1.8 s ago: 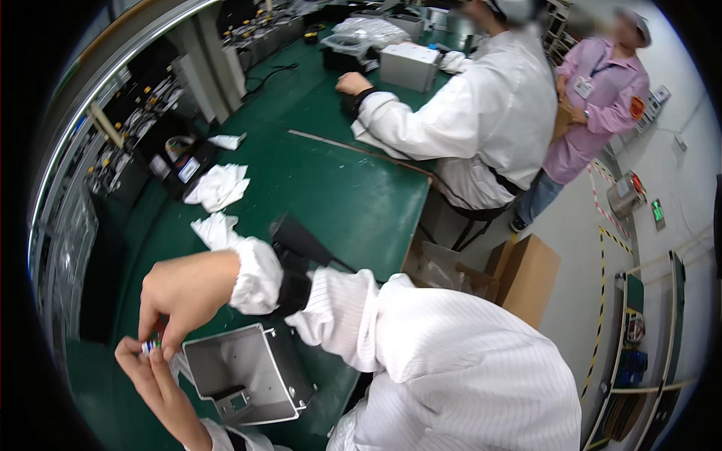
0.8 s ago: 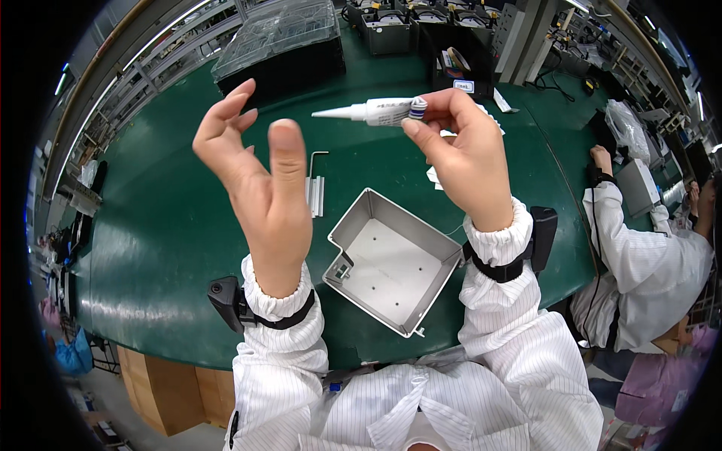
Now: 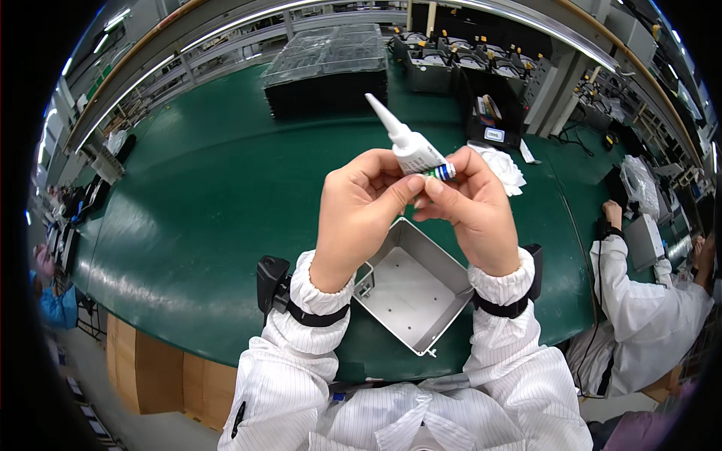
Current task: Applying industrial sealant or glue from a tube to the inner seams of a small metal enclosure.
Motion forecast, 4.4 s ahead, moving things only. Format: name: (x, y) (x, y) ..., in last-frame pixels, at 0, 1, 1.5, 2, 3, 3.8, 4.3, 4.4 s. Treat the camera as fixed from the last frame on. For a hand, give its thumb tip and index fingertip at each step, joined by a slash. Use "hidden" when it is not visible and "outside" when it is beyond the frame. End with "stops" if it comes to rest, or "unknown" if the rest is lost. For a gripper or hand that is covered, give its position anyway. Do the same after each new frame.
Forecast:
white glue tube: (413, 150) (427, 159) (421, 155) (422, 165) (415, 161) (416, 170) (423, 162) (421, 156)
left hand: (419, 180)/(417, 167) (424, 187)/(422, 177) (422, 178)/(416, 176) (420, 189)/(411, 194) (412, 176)/(421, 178) (416, 191)/(417, 174) (415, 188)/(417, 192) (414, 183)/(416, 189)
right hand: (435, 178)/(441, 176) (447, 174)/(442, 185) (439, 179)/(445, 164) (437, 199)/(444, 188) (423, 202)/(428, 187) (421, 205)/(435, 208) (423, 200)/(431, 201) (419, 198)/(426, 189)

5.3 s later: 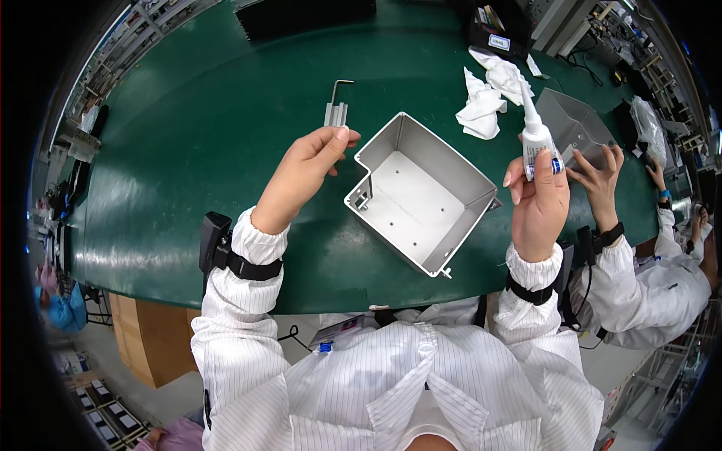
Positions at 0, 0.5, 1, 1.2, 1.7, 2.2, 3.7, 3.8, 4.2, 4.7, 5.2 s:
white glue tube: (538, 142) (519, 176) (532, 152) (571, 157) (567, 255) (430, 270) (422, 265) (422, 265) (425, 264) (426, 263) (430, 251)
gray metal enclosure: (420, 195) (417, 193) (431, 218) (439, 225) (415, 236) (443, 249) (442, 249) (442, 249) (442, 249) hidden hidden
left hand: (349, 132)/(360, 138) (351, 118)/(379, 136) (357, 188)/(380, 175) (366, 197)/(381, 168) (361, 235)/(333, 155) (452, 253)/(359, 157) (437, 295)/(356, 161) unknown
right hand: (550, 152)/(524, 138) (530, 181)/(512, 183) (546, 168)/(520, 157) (581, 186)/(545, 162) (578, 272)/(560, 242) (432, 285)/(452, 280) (427, 280)/(442, 274) (427, 279)/(442, 273) (431, 279)/(446, 273) (429, 278)/(445, 272) (431, 263)/(456, 262)

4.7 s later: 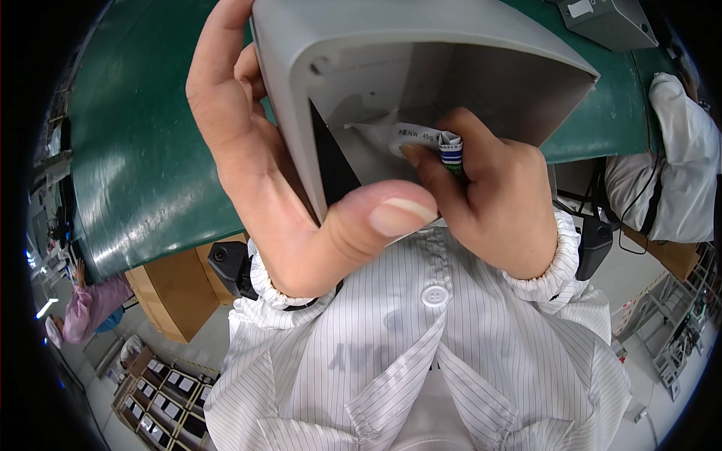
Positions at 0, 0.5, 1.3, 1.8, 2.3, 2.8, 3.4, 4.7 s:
white glue tube: (412, 136) (414, 116) (417, 105) (428, 103) (432, 102) (424, 80) (420, 73) (433, 71)
gray metal enclosure: hidden hidden hidden hidden (432, 85) (412, 98) (405, 86) (409, 82)
right hand: (420, 159)/(445, 149) (418, 136)/(460, 132) (426, 134)/(455, 115) (436, 136)/(464, 113) (446, 137)/(467, 110) (440, 101)/(475, 103) (443, 78)/(452, 83) (441, 81)/(451, 83)

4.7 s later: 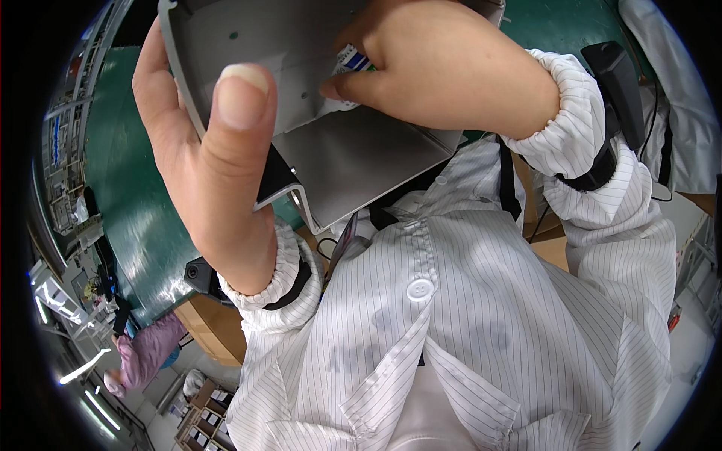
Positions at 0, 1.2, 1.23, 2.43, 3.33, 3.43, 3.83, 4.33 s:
white glue tube: (344, 77) (373, 111) (372, 111) (360, 89) (364, 85) (364, 86) (374, 87) (377, 85)
gray metal enclosure: (327, 96) (289, 104) (284, 106) (268, 115) (305, 96) (256, 126) (300, 106) (305, 105)
left hand: (216, 189)/(161, 107) (280, 123)/(176, 40) (275, 120)/(176, 42) (136, 41)/outside unknown
right hand: (349, 84)/(372, 78) (397, 127)/(400, 94) (397, 126)/(397, 93) (407, 80)/(365, 69) (407, 82)/(367, 67) (404, 81)/(367, 67) (409, 81)/(391, 71) (412, 79)/(394, 70)

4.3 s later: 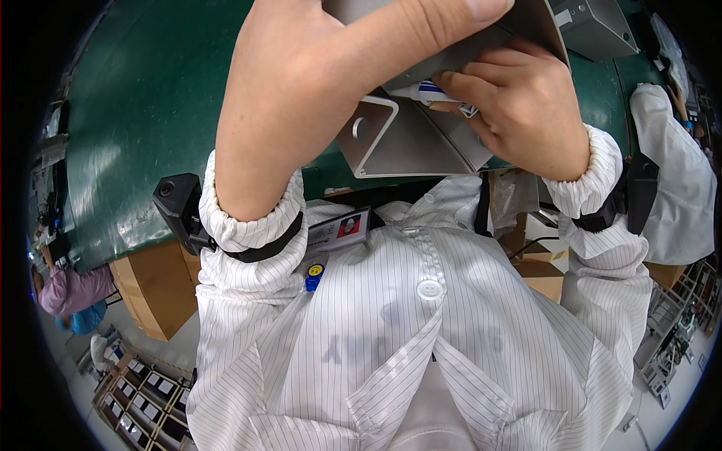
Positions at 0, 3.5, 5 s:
white glue tube: (432, 92) (448, 97) (467, 106)
gray metal enclosure: (434, 81) (442, 82) (462, 72)
left hand: (609, 46)/outside (618, 53)/outside (576, 71)/outside
right hand: (463, 100)/(454, 86) (461, 105)/(471, 84) (469, 112)/(477, 102)

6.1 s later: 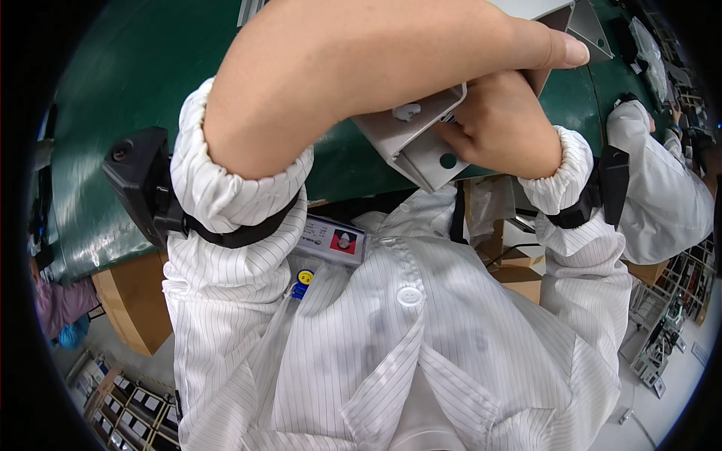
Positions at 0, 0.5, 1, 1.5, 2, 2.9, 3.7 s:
white glue tube: (446, 117) hidden hidden hidden hidden hidden (420, 86)
gray metal enclosure: hidden (424, 107) (428, 109) (427, 104) (426, 99) (428, 90) (413, 77)
right hand: (430, 119)/(433, 103) (391, 109)/(395, 100) (397, 105)/(396, 94) (401, 102)/(409, 90) (414, 97)/(420, 83) (415, 106)/(418, 91) (427, 94)/(434, 85)

